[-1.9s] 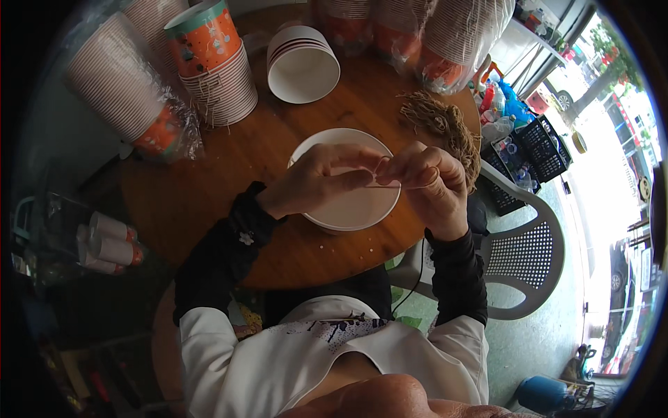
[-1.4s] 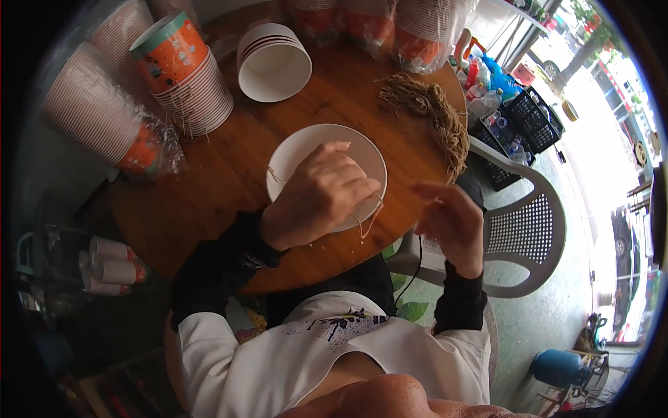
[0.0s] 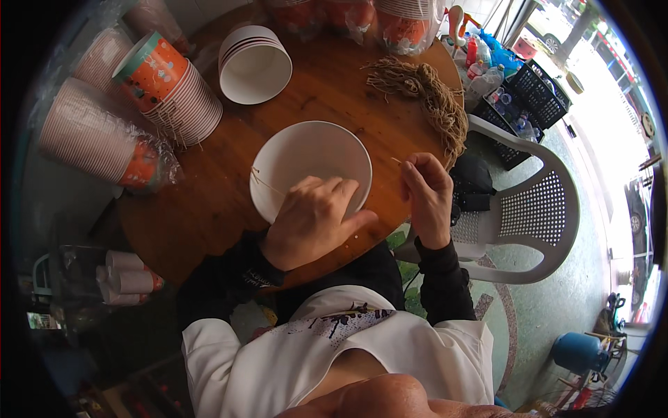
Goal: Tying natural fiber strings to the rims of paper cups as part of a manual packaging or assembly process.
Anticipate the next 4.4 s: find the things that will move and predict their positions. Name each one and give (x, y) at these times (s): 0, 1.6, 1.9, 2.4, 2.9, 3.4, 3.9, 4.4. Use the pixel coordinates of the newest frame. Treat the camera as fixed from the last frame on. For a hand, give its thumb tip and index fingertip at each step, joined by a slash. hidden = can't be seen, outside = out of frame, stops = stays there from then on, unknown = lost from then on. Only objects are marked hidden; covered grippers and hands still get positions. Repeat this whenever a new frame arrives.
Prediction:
orange printed paper cup: (311, 172) (326, 161) (312, 165) (302, 171) (283, 165) (270, 171) (279, 164) (282, 153)
piece of tan twine: (278, 189) (352, 195) (370, 192) (344, 169) (326, 194) (284, 207) (276, 188) (282, 171)
left hand: (364, 207)/(350, 200) (343, 192)/(351, 186) (362, 183)/(359, 178) (330, 167)/(331, 159) (312, 210)/(311, 201) (257, 194)/(255, 188) (272, 172)/(273, 162) (276, 175)/(279, 168)
right hand: (404, 167)/(402, 169) (357, 202)/(363, 195) (372, 198)/(379, 187) (359, 182)/(358, 169) (334, 190)/(332, 189) (322, 182)/(321, 180) (295, 196)/(291, 188) (294, 179)/(289, 171)

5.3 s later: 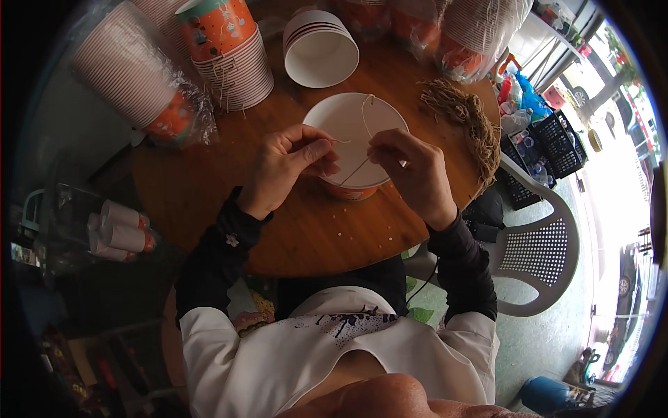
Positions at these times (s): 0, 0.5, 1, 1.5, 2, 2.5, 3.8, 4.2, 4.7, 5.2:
orange printed paper cup: (356, 145) (357, 146) (357, 146) (360, 147) (360, 142) (369, 138) (388, 157) stops
piece of tan twine: (365, 141) (363, 148) (367, 147) (360, 143) (366, 147) (366, 137) (374, 159) (375, 159) (370, 158) (376, 164)
left hand: (329, 147)/(333, 140) (354, 158)/(355, 160) (359, 163)/(361, 167) (361, 159)/(361, 164) (360, 166)/(360, 164) (348, 138)/(357, 144) (367, 156)/(367, 149) (368, 154)/(371, 150) (364, 145)/(375, 146) (370, 168)/(375, 158)
right hand: (379, 154)/(377, 145) (370, 150)/(368, 140) (378, 149)/(375, 140) (385, 152)/(382, 139) (391, 152)/(391, 143) (377, 161)/(375, 151) (383, 163)/(387, 157) (386, 163)/(389, 155) stops

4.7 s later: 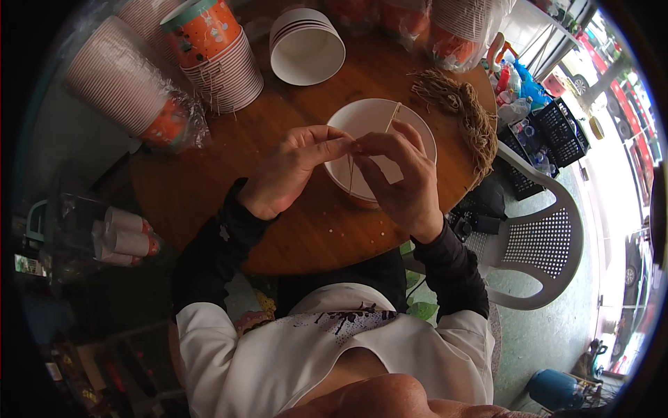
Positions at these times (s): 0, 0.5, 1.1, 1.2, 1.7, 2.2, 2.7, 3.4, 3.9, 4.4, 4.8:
orange printed paper cup: (378, 152) (377, 152) (371, 150) (371, 150) (372, 159) (376, 146) (356, 131) (201, 14) (201, 25) stops
piece of tan twine: (352, 153) (359, 159) (365, 145) (364, 141) (372, 147) (389, 155) (379, 87) hidden hidden hidden hidden
left hand: (345, 140)/(357, 141) (353, 163)/(358, 152) (348, 178)/(348, 169) (352, 164)/(352, 152) (365, 158)/(361, 157) (355, 186)/(350, 182) (318, 154)/(327, 145) (188, 56)/(191, 63) (196, 27)/(183, 6) (282, 77)/(271, 68) (277, 81)/(268, 82)
right hand: (364, 157)/(365, 145) (372, 150)/(370, 146) (381, 139)/(382, 134) (379, 138)/(381, 134) (385, 152)/(384, 136) (449, 110)/(449, 100) (399, 202)/(396, 186) (403, 190)/(399, 182) (402, 190)/(399, 184) (358, 69)/(362, 61) (333, 64)/(342, 59)

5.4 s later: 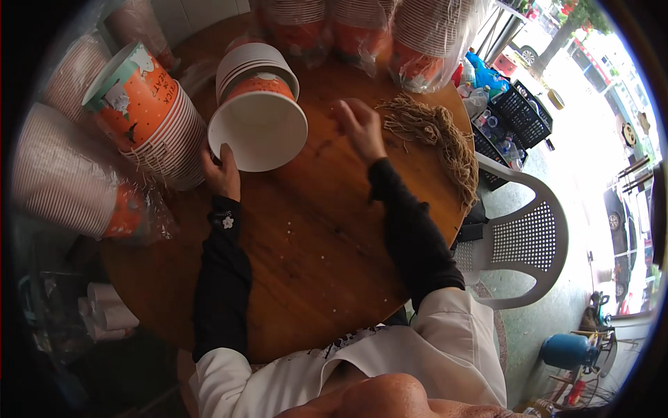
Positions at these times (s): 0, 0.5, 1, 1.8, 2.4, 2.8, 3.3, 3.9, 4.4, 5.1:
orange printed paper cup: (258, 123) (264, 152) (365, 121) (365, 121) (365, 121) (365, 121) (365, 121) (365, 121) (365, 121) (353, 116)
piece of tan twine: hidden hidden (379, 208) (378, 207) (316, 228) (329, 232) (348, 218) (370, 206) (387, 195) (428, 182)
bundle of tan twine: (438, 125) (442, 132) (444, 149) (444, 149) (433, 126) (443, 132) stops
left hand: (224, 145)/(214, 135) (232, 182)/(214, 163) (349, 241)/(356, 224) (357, 218)/(361, 214) (239, 279)/(247, 279) (291, 268)/(303, 261) (334, 243)/(344, 239) (380, 228)/(375, 239) (415, 216)/(403, 227) (405, 182)/(407, 150)
right hand: (344, 106)/(338, 107) (404, 153)/(407, 154) (359, 234)/(358, 226) (382, 215)/(378, 203) (424, 134)/(416, 129) (371, 225)/(365, 212) (353, 253)/(349, 248) (390, 238)/(388, 233) (418, 229)/(417, 224) (459, 146)/(453, 146)

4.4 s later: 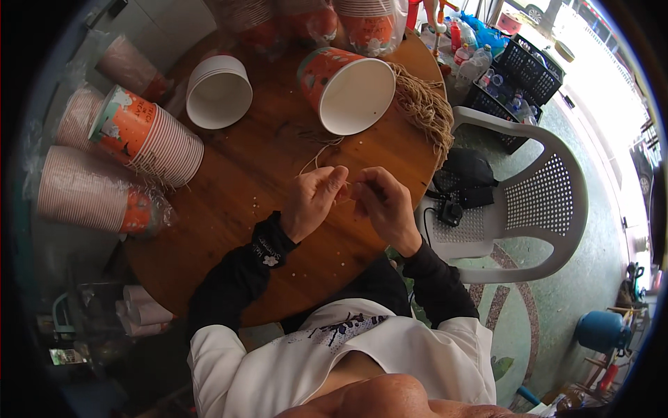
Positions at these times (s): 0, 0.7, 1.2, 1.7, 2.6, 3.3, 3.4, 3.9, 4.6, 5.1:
orange printed paper cup: (349, 90) (329, 94) (255, 157) (258, 184) (256, 184) (252, 183) (252, 184) (244, 182) (209, 219) (250, 205)
piece of tan twine: (317, 157) (389, 141) (333, 159) (318, 170) (321, 169) (319, 170) (318, 171) (306, 184) (262, 195) (247, 169)
left hand: (347, 172)/(344, 187) (363, 144)/(355, 112) (279, 202)/(269, 180) (278, 240)/(272, 231) (278, 241)/(271, 224) (270, 226)/(268, 218) (269, 226)/(267, 219) (255, 241)/(254, 235) (181, 188)/(185, 174) (225, 173)/(234, 174)
right hand: (360, 186)/(359, 181) (416, 97)/(410, 99) (287, 185)/(285, 183) (282, 227)/(284, 222) (281, 228)/(281, 221) (283, 224)/(281, 217) (283, 225)/(281, 218) (276, 229)/(274, 214) (215, 210)/(220, 204) (272, 183)/(262, 171)

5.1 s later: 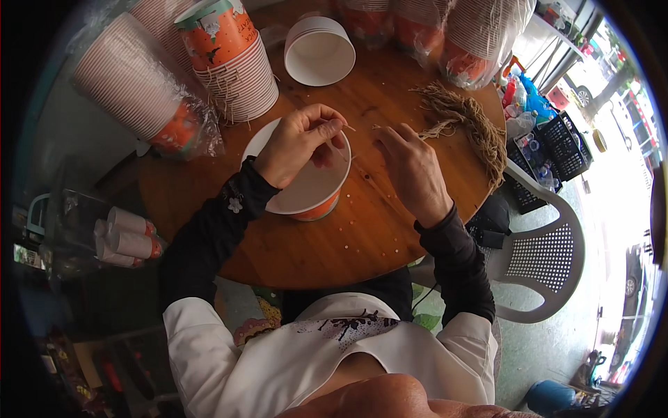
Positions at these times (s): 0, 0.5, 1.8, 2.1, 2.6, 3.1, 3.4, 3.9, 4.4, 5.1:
piece of tan twine: (363, 129) (384, 158) (376, 152) (363, 143) (359, 155) (364, 156) (357, 155) (366, 149) (370, 151) (376, 144)
left hand: (341, 122)/(343, 127) (363, 144)/(368, 151) (362, 141)/(369, 142) (359, 135)/(365, 139) (361, 140)/(364, 138) (361, 142)/(364, 147) (357, 136)/(361, 143) (360, 147)/(362, 146) (355, 154)/(356, 151) (376, 145)/(375, 141)
right hand: (380, 151)/(379, 137) (384, 144)/(383, 135) (375, 140)/(374, 132) (374, 141)/(371, 142) (370, 153)/(372, 147) (373, 147)/(375, 139) (371, 152)/(374, 143) (379, 150)/(379, 144) (386, 150)/(391, 145) (387, 149)/(389, 137)

